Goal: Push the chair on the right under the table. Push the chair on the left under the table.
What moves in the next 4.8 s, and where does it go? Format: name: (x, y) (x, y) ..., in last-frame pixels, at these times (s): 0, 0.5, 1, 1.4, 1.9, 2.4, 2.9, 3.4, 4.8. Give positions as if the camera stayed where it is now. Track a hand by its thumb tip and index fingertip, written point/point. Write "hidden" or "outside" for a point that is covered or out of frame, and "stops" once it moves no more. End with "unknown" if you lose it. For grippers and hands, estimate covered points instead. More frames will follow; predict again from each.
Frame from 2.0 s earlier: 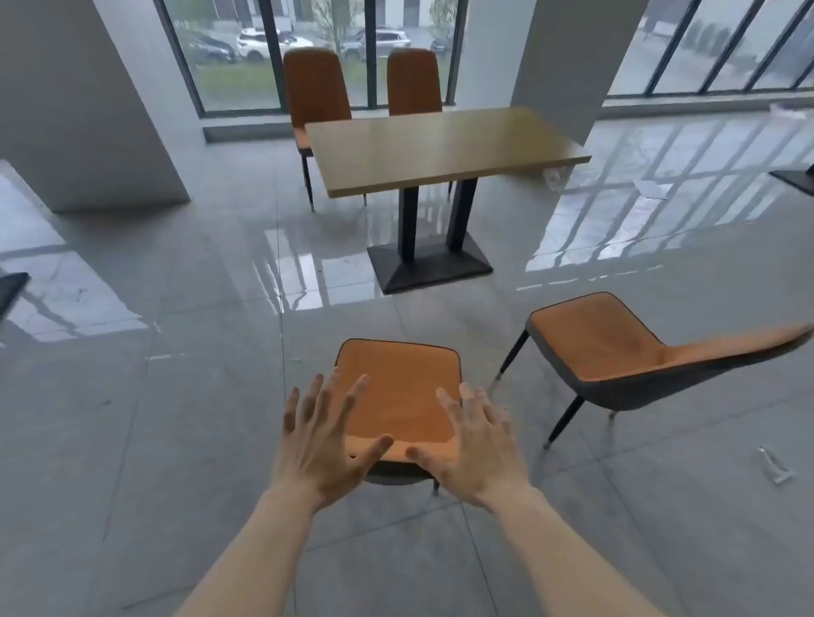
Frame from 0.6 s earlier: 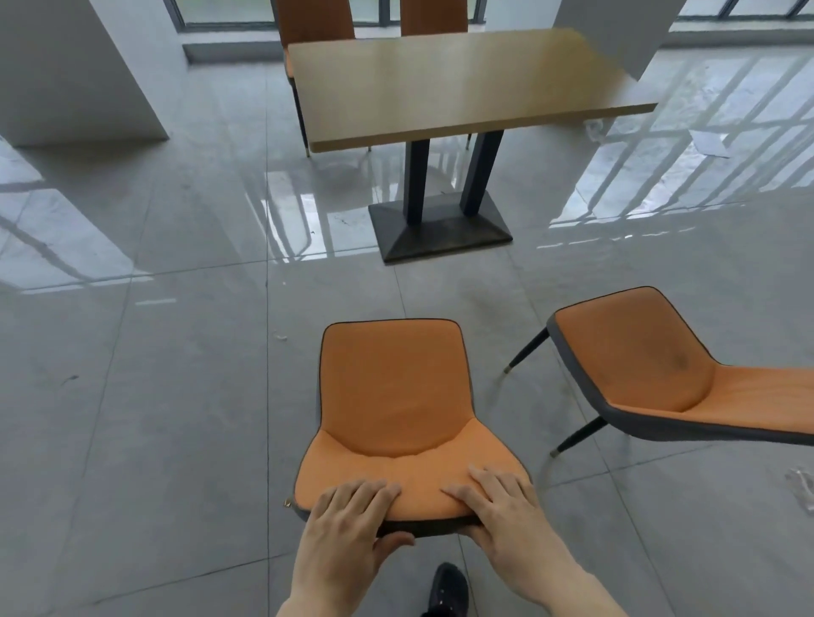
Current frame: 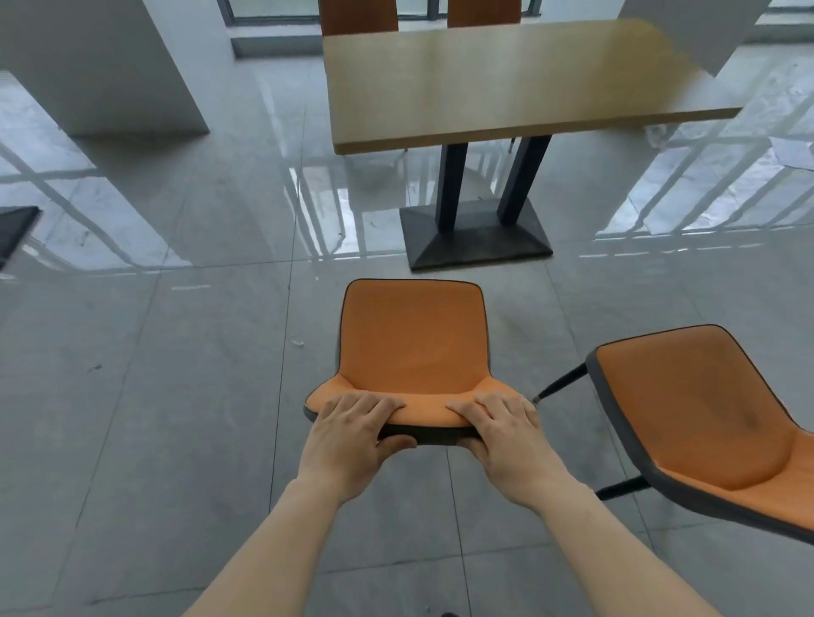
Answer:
orange padded chair: (415, 369) (424, 285) (417, 232) (413, 236) (409, 245) stops
orange padded chair: (706, 426) (706, 426) (706, 426) (706, 426) (706, 426) (706, 426) (706, 426) (706, 426) (636, 295)
left hand: (411, 434)/(399, 403) (446, 291)/(431, 284) (435, 203)/(422, 206) (427, 201)/(415, 204) (531, 192)/(513, 165) outside outside outside outside/(797, 267)
right hand: (459, 432)/(450, 397) (480, 296)/(472, 275) (466, 211)/(459, 195) (457, 210)/(453, 190) (542, 212)/(566, 174) outside outside outside outside/(811, 268)

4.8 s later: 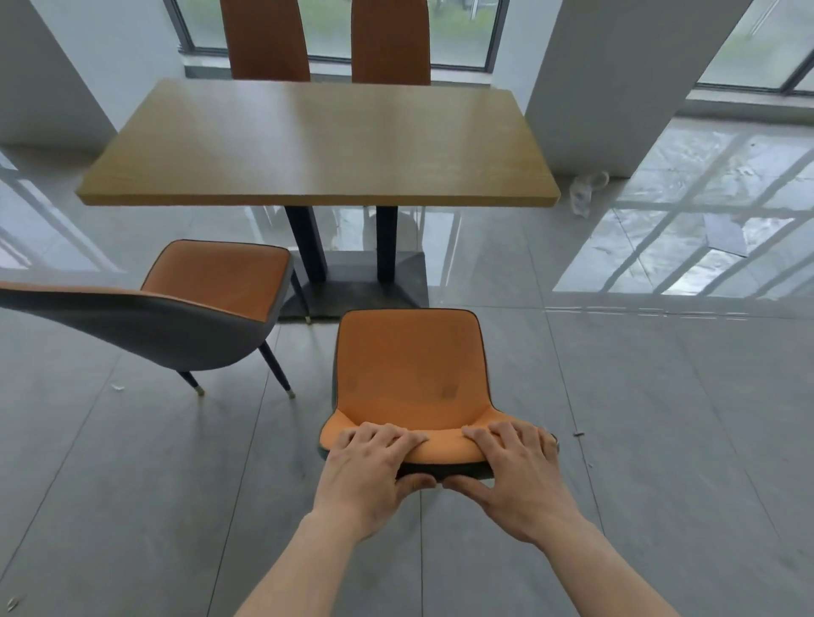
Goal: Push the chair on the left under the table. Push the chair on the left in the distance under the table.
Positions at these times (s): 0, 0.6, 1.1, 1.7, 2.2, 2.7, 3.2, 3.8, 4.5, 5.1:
orange padded chair: (415, 397) (405, 337) (413, 321) (414, 323) (414, 323) (411, 318) (413, 307) (420, 297) stops
left hand: (433, 471)/(423, 428) (406, 369)/(404, 340) (416, 351)/(412, 322) (411, 341)/(390, 304) (382, 348)/(366, 303) (384, 326)/(387, 305) (388, 296)/(389, 278) (408, 283)/(389, 253) outside outside
right hand: (448, 475)/(465, 426) (421, 374)/(441, 347) (431, 357)/(448, 327) (433, 350)/(456, 308) (431, 355)/(453, 319) (444, 332)/(449, 300) (443, 301)/(448, 272) (433, 283)/(457, 252) outside/(70, 184) outside

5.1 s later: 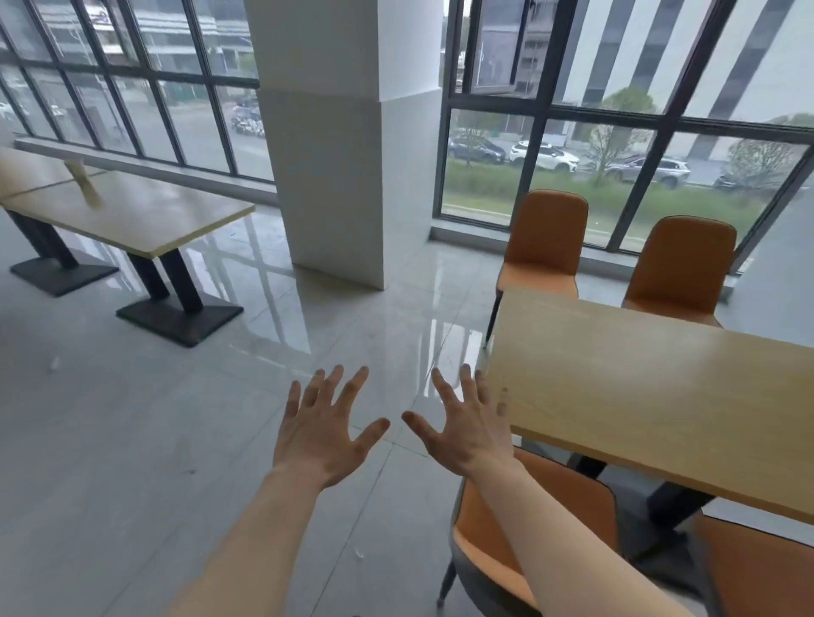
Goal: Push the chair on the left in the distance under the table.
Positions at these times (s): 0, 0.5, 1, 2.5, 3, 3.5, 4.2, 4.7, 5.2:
orange padded chair: (543, 248) (543, 248) (543, 248) (543, 248) (543, 248) (546, 251) (547, 259) (547, 277) (543, 299)
left hand: (384, 415)/(361, 361) (354, 240)/(346, 217) (396, 178)/(397, 164) (564, 171)/(580, 168) (567, 183)/(579, 189) (562, 185)/(565, 198) (564, 190)/(566, 202) (568, 200)/(568, 216) (570, 213)/(570, 232)
right hand: (406, 410)/(439, 364) (380, 254)/(408, 242) (413, 189)/(438, 188) (559, 185)/(568, 197) (558, 188)/(554, 201) (560, 184)/(549, 198) (562, 188)/(552, 203) (564, 201)/(553, 216) (565, 214)/(551, 231)

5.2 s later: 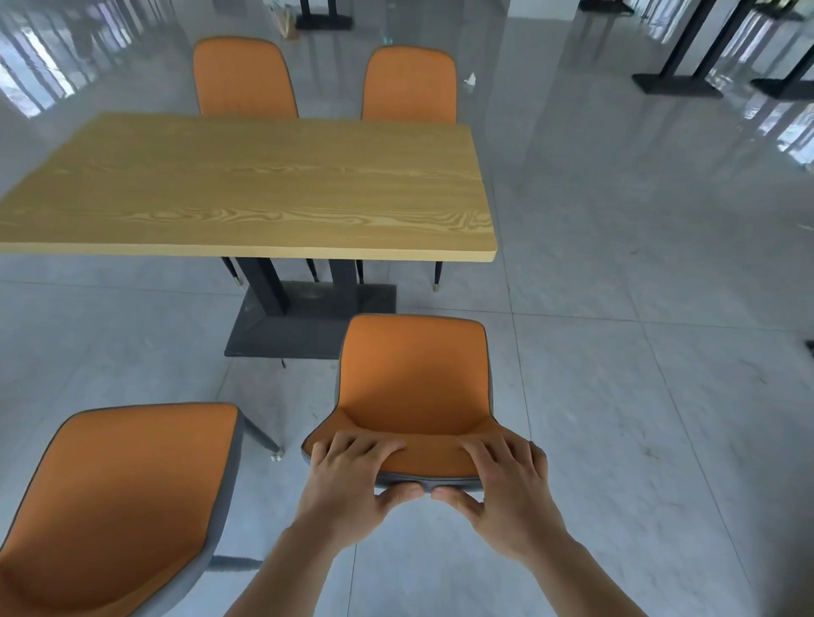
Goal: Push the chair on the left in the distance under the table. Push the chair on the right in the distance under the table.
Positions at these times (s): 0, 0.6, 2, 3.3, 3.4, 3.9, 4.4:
orange padded chair: (416, 405) (412, 377) stops
orange padded chair: (114, 515) (114, 515) (138, 522) (187, 386) (190, 378) (189, 361) (177, 363)
left hand: (421, 485)/(405, 437) (415, 423)/(398, 394) outside outside outside outside outside
right hand: (438, 486)/(458, 446) (427, 425)/(451, 401) outside outside/(31, 402) outside/(43, 384) outside/(54, 352) outside/(19, 374)

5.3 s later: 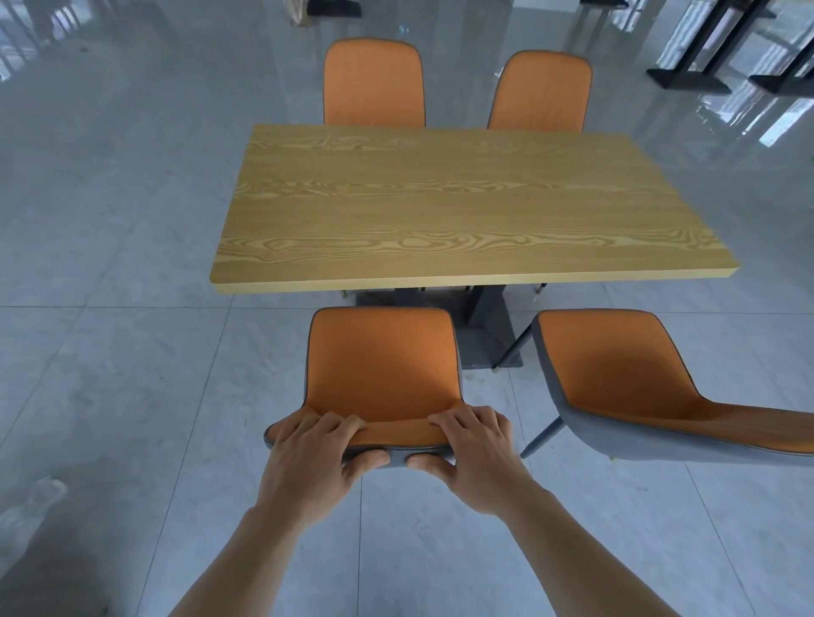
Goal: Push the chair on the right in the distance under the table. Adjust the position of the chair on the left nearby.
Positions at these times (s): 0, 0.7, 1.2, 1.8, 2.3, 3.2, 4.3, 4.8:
orange padded chair: (630, 388) (630, 388) (630, 388) (648, 392) (662, 398) (653, 393) (718, 364) (718, 364)
orange padded chair: (384, 387) (364, 385) stops
left hand: (383, 446)/(363, 430) (450, 459)/(423, 403) outside/(742, 414) outside/(806, 426) outside/(783, 436) (788, 467)/(742, 425) outside outside
right hand: (411, 456)/(429, 419) (499, 478)/(526, 412) outside outside outside outside/(797, 423) outside outside

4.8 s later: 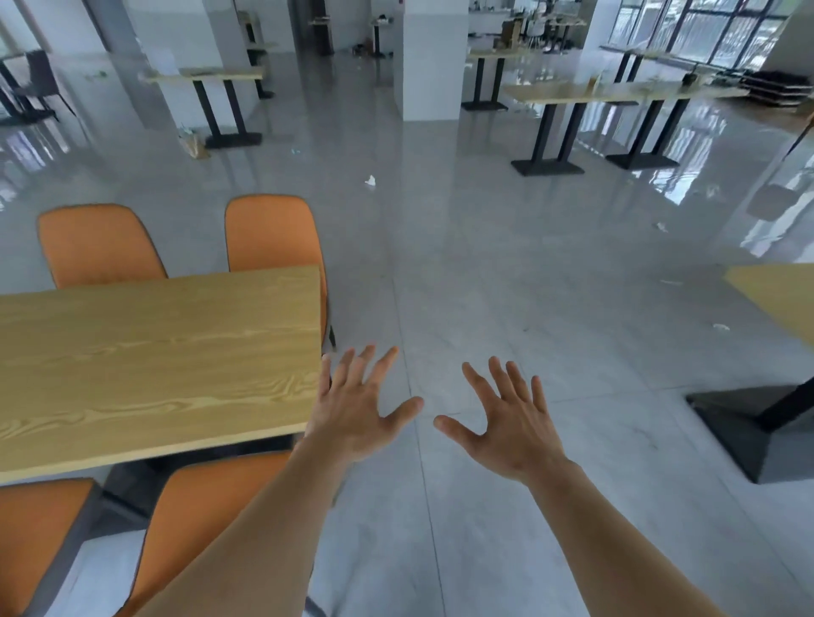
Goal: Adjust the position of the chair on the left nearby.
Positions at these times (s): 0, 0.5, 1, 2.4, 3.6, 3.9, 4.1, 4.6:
left hand: (419, 396)/(392, 342) (416, 225)/(392, 210) (363, 151)/(342, 146) (266, 176)/(268, 192) (264, 187)/(275, 210) stops
right hand: (440, 417)/(470, 359) (430, 222)/(440, 201) (378, 152)/(376, 139) (263, 179)/(242, 197) (260, 187)/(248, 210) (261, 186)/(248, 205) (260, 187)/(248, 206) (258, 191)/(243, 215)

